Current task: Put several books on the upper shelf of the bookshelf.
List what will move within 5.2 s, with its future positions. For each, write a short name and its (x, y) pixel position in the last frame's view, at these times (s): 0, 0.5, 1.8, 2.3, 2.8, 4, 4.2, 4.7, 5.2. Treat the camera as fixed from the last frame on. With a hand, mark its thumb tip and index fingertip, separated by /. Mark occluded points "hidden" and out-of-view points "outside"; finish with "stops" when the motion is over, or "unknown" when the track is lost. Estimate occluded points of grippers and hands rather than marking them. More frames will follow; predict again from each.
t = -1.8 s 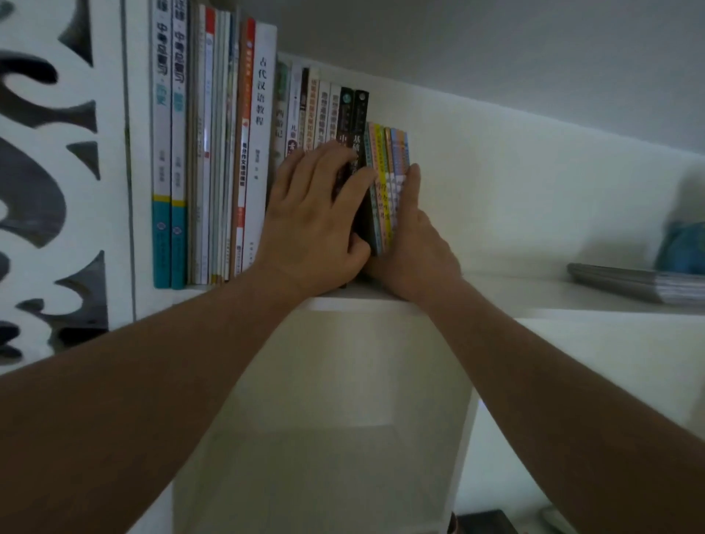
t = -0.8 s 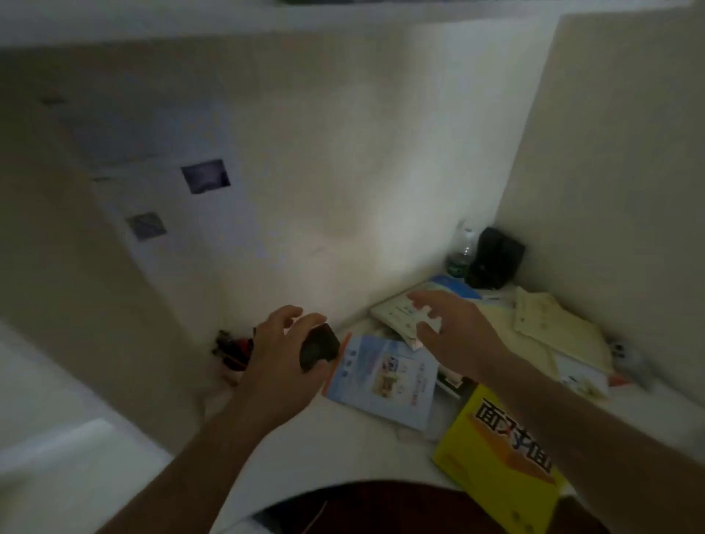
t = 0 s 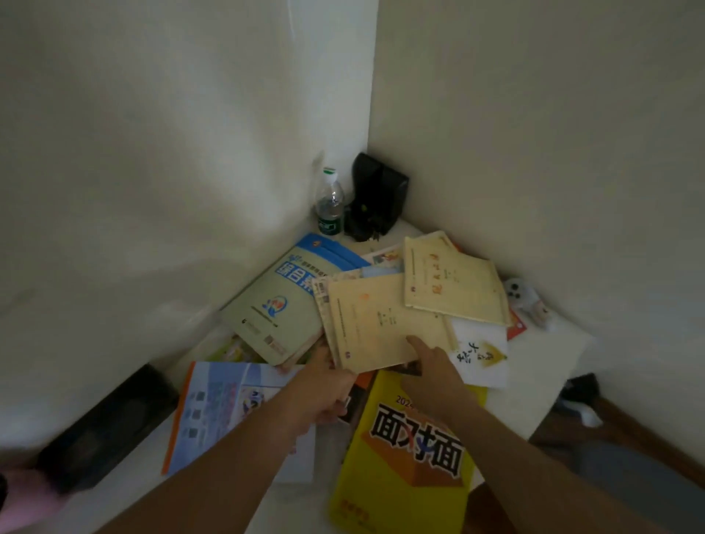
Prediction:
pair of cream Chinese textbooks: (413, 306) (410, 301) (279, 382) (202, 367) (229, 449) hidden hidden hidden hidden
left hand: (361, 364)/(346, 353) (359, 358)/(345, 349) (237, 315)/(253, 318) (201, 391)/(184, 357) (224, 472)/(206, 444) unknown
right hand: (405, 376)/(407, 339) (420, 314)/(436, 287) (298, 372)/(296, 353) (240, 353)/(242, 324) (257, 420)/(256, 390) unknown

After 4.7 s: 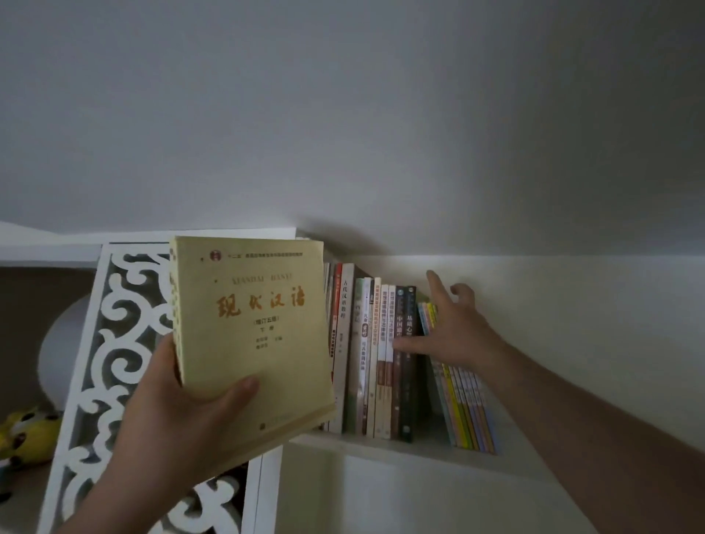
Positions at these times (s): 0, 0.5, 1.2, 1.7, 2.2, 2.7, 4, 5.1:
set of thin colorful booklets: (458, 385) (494, 380) (501, 383) (470, 375) (465, 371) (461, 361) hidden hidden
pair of cream Chinese textbooks: (253, 344) (393, 347) (439, 344) (424, 353) (427, 365) (423, 363) hidden hidden
left hand: (261, 377)/(217, 330) (397, 374)/(362, 330) (448, 375)/(419, 330) (436, 385)/(409, 336) (440, 341)/(424, 291) (438, 342)/(420, 293) unknown
right hand: (389, 345)/(428, 268) (463, 358)/(499, 277) (468, 353)/(495, 283) (433, 344)/(482, 286) (456, 348)/(485, 309) (441, 356)/(473, 317) unknown

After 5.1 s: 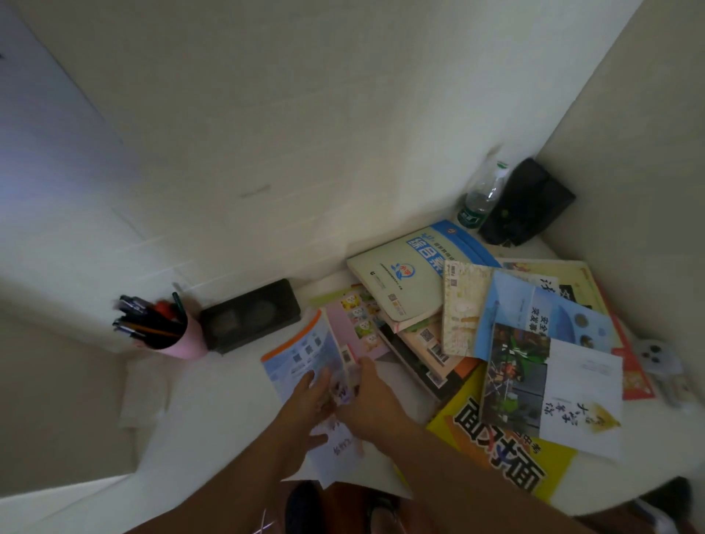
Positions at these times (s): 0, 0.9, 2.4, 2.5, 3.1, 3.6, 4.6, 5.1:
Reader magazine with blue back cover: (314, 385) (344, 408) (454, 390) (449, 390) (399, 375) (439, 277) hidden hidden
white magazine with yellow lamp and dark photo: (551, 391) (551, 391) (558, 358) (566, 362) (462, 402) (425, 366) (217, 436) hidden
left hand: (332, 366)/(331, 372) (316, 385)/(326, 365) (423, 388)/(441, 368) (417, 386)/(434, 364) (431, 359)/(427, 351) (404, 362)/(402, 331) (197, 421)/(199, 404) unknown
right hand: (328, 401)/(344, 364) (382, 367)/(386, 322) (547, 386)/(538, 399) (553, 377)/(564, 387) (488, 406)/(484, 394) (432, 387)/(447, 364) (252, 418)/(260, 405) outside

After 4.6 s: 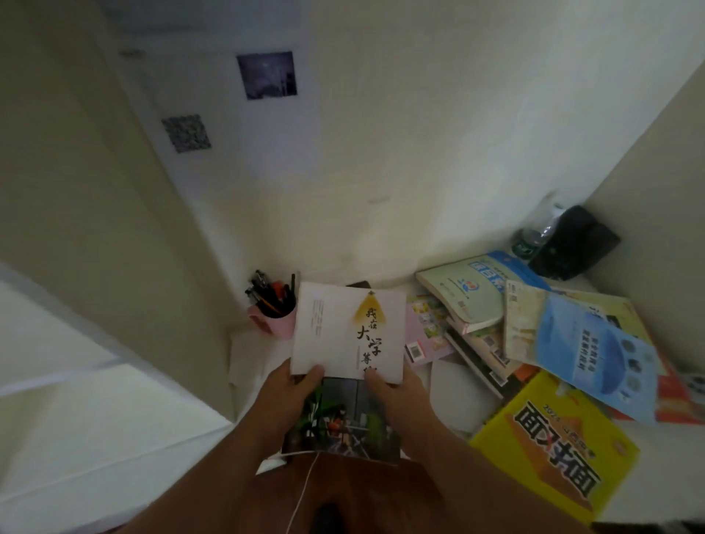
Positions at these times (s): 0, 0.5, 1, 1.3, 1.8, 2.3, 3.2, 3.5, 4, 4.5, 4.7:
white magazine with yellow lamp and dark photo: (347, 372) outside hidden hidden hidden hidden hidden hidden hidden hidden hidden
left hand: (321, 366)/(319, 356) (32, 533)/(76, 458) unknown
right hand: (364, 369)/(369, 361) (222, 446)/(240, 394) unknown

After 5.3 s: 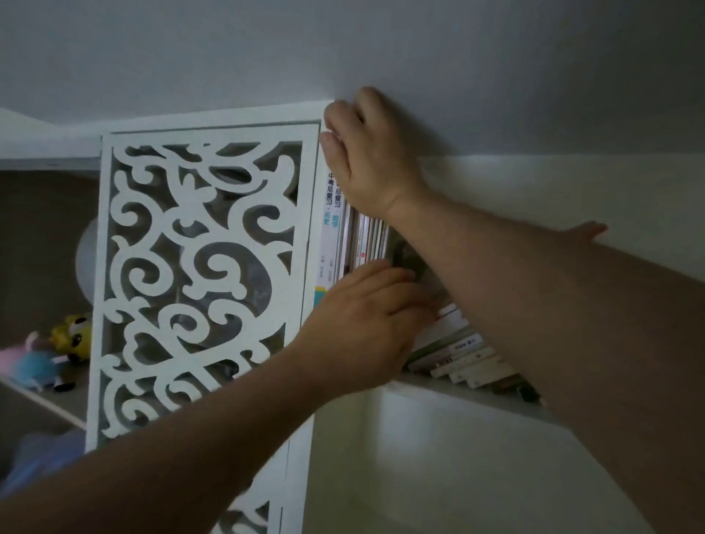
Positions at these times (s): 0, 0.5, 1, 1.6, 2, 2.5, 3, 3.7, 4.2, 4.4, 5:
set of thin colorful booklets: (632, 400) (632, 400) outside (569, 316) (566, 317) (558, 306) (566, 305) (568, 308) (560, 345) (560, 345) hidden
white magazine with yellow lamp and dark photo: (344, 237) (347, 221) (347, 221) (347, 221) (347, 221) (347, 221) (347, 221) (347, 221) hidden hidden hidden
row of assorted books: (457, 347) (512, 323) (536, 325) (434, 305) (439, 294) (430, 290) (426, 233) (426, 233) (426, 233) hidden hidden
left hand: (418, 319)/(427, 305) (463, 293)/(433, 235) (559, 278)/(548, 197) (500, 194)/(544, 126) (483, 195)/(454, 189) (502, 190)/(459, 184) (598, 225)/(555, 211) (585, 245)/(578, 201) (598, 455)/(559, 371) outside unknown
right hand: (327, 132)/(336, 132) outside outside (521, 209)/(569, 204) (512, 220)/(555, 217) (518, 327)/(554, 245) (522, 342)/(593, 247) (530, 334)/(599, 250) outside outside unknown

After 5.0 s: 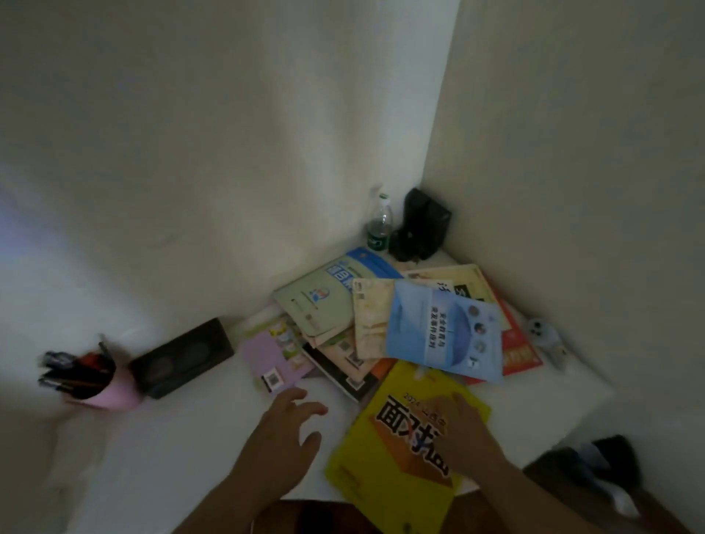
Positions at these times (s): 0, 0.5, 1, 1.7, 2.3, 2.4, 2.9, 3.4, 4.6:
blue book with umbrella cover: (444, 330) (444, 330) (447, 341) (445, 386) (448, 369) (452, 352) (460, 366) (347, 349) hidden
cream patterned book: (373, 317) (384, 297) (384, 339) (403, 348) (408, 337) (466, 317) (469, 347) hidden hidden
left hand: (321, 424)/(330, 403) (390, 324)/(367, 320) (374, 364)/(375, 346) (376, 357)/(392, 375) (419, 366)/(414, 352) (422, 363)/(427, 346) (419, 376)/(422, 357) (329, 350)/(316, 331) unknown
right hand: (435, 435)/(437, 398) (447, 377)/(448, 374) (444, 371)/(454, 371) (464, 389)/(467, 382) (454, 396)/(467, 371) (462, 389)/(470, 370) (463, 383)/(468, 362) (361, 360)/(367, 333) unknown

